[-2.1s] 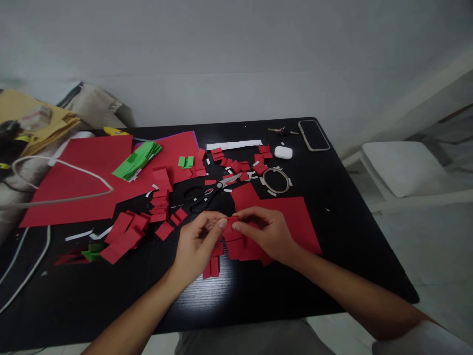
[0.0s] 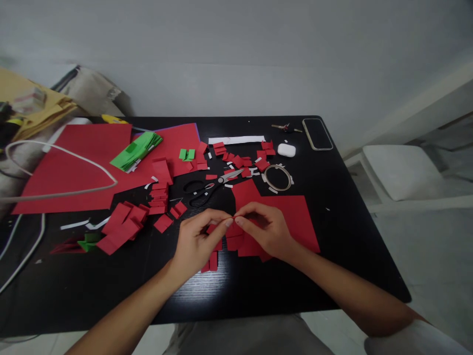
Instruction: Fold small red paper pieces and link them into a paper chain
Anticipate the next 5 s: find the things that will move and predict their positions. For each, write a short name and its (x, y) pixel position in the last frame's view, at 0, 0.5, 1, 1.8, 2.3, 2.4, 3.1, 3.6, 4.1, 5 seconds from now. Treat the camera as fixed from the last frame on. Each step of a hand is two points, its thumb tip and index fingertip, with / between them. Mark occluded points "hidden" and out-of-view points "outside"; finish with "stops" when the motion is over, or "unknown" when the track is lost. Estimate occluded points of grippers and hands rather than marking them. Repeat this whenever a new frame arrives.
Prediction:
folded red paper strip: (234, 229) (234, 229) (234, 230) (236, 235) (233, 233) (233, 232) (235, 230) (233, 217) (233, 221) (239, 216)
left hand: (229, 221)/(231, 222) (230, 221)/(231, 224) (229, 220)/(229, 224) (228, 221)/(229, 227) (229, 220)/(229, 225) (229, 220)/(229, 224) (228, 216)/(229, 220) (226, 208)/(230, 213) (227, 215)/(223, 204) (199, 194)/(201, 185)
right hand: (236, 220)/(234, 220) (236, 221)/(234, 222) (236, 219)/(236, 222) (235, 222)/(235, 225) (236, 219)/(237, 221) (236, 218)/(238, 220) (240, 235)/(245, 229) (233, 231)/(234, 203) (230, 236)/(228, 207) (242, 209)/(234, 212)

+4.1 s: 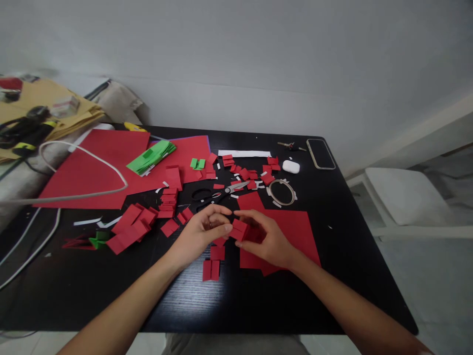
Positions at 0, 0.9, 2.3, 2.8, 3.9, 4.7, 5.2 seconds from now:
black-handled scissors: (220, 194) (220, 194) (211, 211) (228, 226) (234, 222) stops
folded red paper strip: (239, 231) (245, 226) (268, 195) (264, 200) stops
left hand: (233, 224)/(230, 214) (206, 201)/(208, 193) (211, 227)/(195, 230) (223, 242)/(209, 246) (224, 236)/(213, 237) stops
right hand: (235, 245)/(234, 217) (248, 219)/(240, 222) (274, 193)/(277, 193) (269, 199)/(273, 196) (266, 204)/(271, 201) stops

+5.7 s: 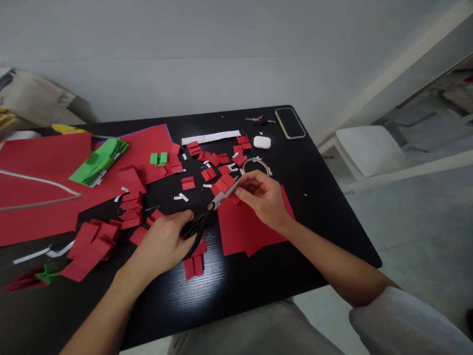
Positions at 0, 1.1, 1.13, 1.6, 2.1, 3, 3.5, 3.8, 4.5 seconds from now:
black-handled scissors: (207, 213) (206, 211) (206, 211) (186, 189) (187, 194) (183, 196) stops
folded red paper strip: (229, 187) (234, 194) (234, 194) (230, 201) (224, 201) (219, 212) (213, 213) (214, 222) (214, 215)
left hand: (200, 227)/(188, 235) (198, 226)/(187, 236) (198, 225)/(186, 236) (181, 207)/(173, 207) (180, 209)/(175, 206) (211, 226)/(213, 210) (203, 212)/(203, 217) (201, 212)/(206, 221) (206, 214)/(202, 204)
right hand: (234, 189)/(238, 185) (233, 188)/(238, 185) (233, 188)/(238, 184) (229, 189)/(229, 193) (224, 206)/(224, 199) (219, 203)/(228, 198) (223, 210)/(222, 195) (215, 222)/(215, 217) (214, 212)/(217, 199)

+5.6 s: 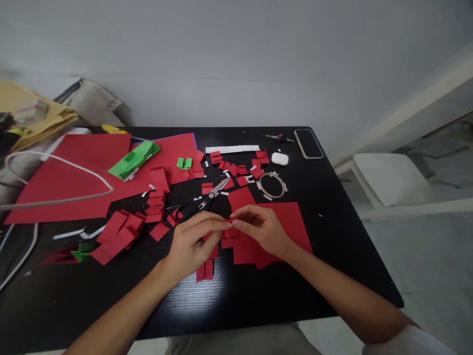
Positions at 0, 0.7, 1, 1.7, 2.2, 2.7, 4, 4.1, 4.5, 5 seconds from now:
right hand: (232, 224)/(230, 218) (231, 225)/(230, 220) (231, 223)/(231, 223) (231, 224)/(229, 221) (231, 224)/(229, 222) (232, 225)/(228, 224) (231, 228)/(230, 231) stops

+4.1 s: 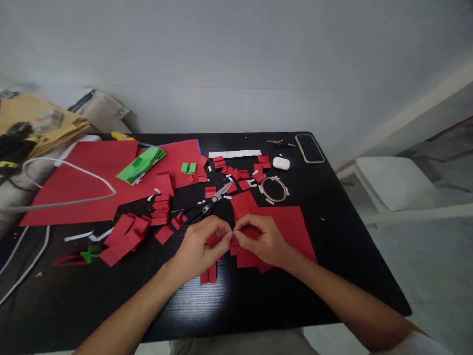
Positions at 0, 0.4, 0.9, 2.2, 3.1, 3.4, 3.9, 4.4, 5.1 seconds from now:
folded red paper strip: (234, 242) (234, 239) (233, 242) (230, 226) (229, 227) (230, 231) (238, 214) (249, 201) (257, 196)
left hand: (229, 232)/(230, 236) (225, 229)/(227, 231) (226, 232)/(228, 236) (232, 225)/(231, 231) (222, 215)/(221, 215) (225, 221)/(226, 217) (207, 209)/(208, 207) (199, 212)/(194, 213) (203, 214)/(201, 209)
right hand: (235, 233)/(234, 236) (236, 229)/(235, 232) (234, 231)/(233, 235) (233, 232)/(236, 228) (233, 241)/(227, 220) (230, 233)/(230, 231) (242, 217)/(240, 216) (253, 200)/(253, 199) (261, 194)/(260, 194)

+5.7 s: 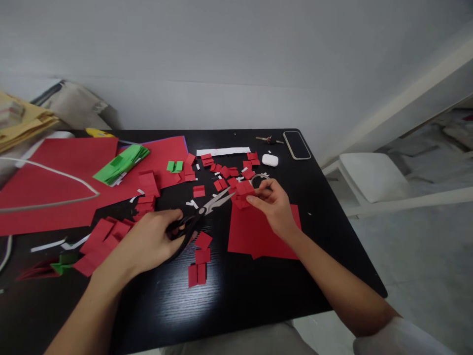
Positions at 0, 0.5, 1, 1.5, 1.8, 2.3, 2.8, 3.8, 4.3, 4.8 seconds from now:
black-handled scissors: (200, 214) (199, 220) (205, 225) (206, 223) (205, 223) (205, 222) (206, 222) (194, 206) (193, 206) (198, 211)
folded red paper strip: (244, 194) (242, 195) (238, 198) (238, 198) (238, 197) (238, 197) (237, 197) (237, 205) (235, 203) (234, 208)
left hand: (190, 230)/(177, 234) (186, 235)/(176, 241) (192, 237)/(182, 241) (190, 237)/(182, 240) (189, 236)/(183, 240) (189, 234)/(183, 241) (187, 234)/(183, 241) (190, 218)/(174, 230) (184, 215)/(179, 218) (187, 220)/(185, 216)
right hand: (247, 197)/(262, 191) (244, 201)/(259, 193) (238, 211)/(252, 199) (238, 211)/(252, 201) (238, 211)/(253, 201) (237, 210)/(252, 201) (237, 210)/(252, 202) (239, 205)/(249, 206) (237, 213)/(240, 204) (237, 217)/(241, 219)

